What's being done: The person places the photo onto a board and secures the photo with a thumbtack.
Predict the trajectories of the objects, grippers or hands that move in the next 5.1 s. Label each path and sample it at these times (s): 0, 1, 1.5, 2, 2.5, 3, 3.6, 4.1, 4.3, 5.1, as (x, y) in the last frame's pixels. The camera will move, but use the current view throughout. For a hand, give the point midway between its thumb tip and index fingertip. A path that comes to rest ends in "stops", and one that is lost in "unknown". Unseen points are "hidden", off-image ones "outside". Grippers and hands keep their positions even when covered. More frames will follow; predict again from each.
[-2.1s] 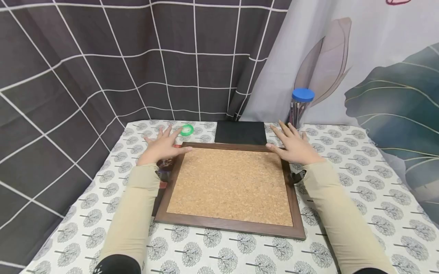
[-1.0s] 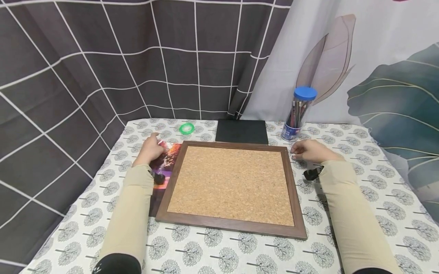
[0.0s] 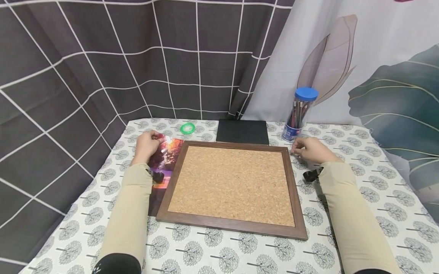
red autumn forest photo: (167, 154) (166, 153) (167, 153) (165, 150) (177, 136) (198, 163) (199, 169) stops
small thumbtack: (293, 151) (292, 150) (300, 157) (297, 157) (264, 139) (213, 143) (205, 151) stops
left hand: (163, 138) (163, 137) (163, 137) (160, 132) (167, 121) (196, 144) (198, 151) (200, 153) stops
right hand: (297, 151) (297, 150) (304, 158) (301, 155) (266, 139) (218, 142) (207, 151) (207, 151) (207, 152) (206, 155)

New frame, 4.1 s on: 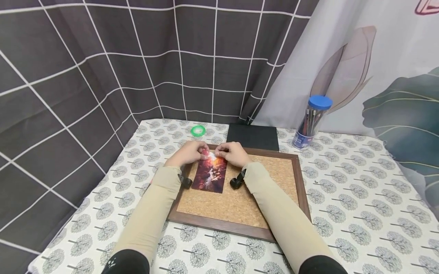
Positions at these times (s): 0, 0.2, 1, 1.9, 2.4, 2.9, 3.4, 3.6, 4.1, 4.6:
red autumn forest photo: (211, 173) (210, 173) (211, 174) (212, 173) (211, 173) (210, 174) (210, 173) (210, 173) (211, 173) (225, 176)
left hand: (211, 155) (211, 156) (211, 157) (211, 157) (210, 157) (210, 158) (210, 157) (210, 157) (210, 157) (176, 155)

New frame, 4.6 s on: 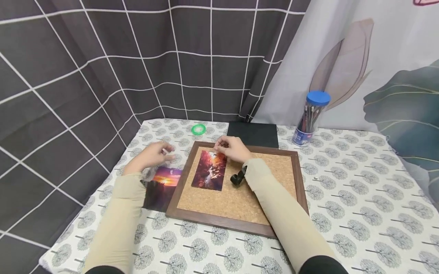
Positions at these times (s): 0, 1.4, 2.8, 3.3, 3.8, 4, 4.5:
purple sunset photo: (162, 189) (158, 197) (251, 167) (247, 173) stops
small thumbtack: (316, 179) hidden hidden hidden (315, 169) stops
left hand: (176, 154) (164, 184) (246, 150) (243, 157) stops
right hand: (218, 148) (317, 179) (319, 173) (320, 173) stops

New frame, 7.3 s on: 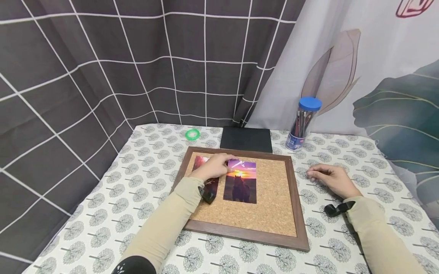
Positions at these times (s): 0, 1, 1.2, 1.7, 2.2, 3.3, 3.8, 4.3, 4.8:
small thumbtack: (308, 173) (242, 164) stops
right hand: (312, 173) (244, 166) stops

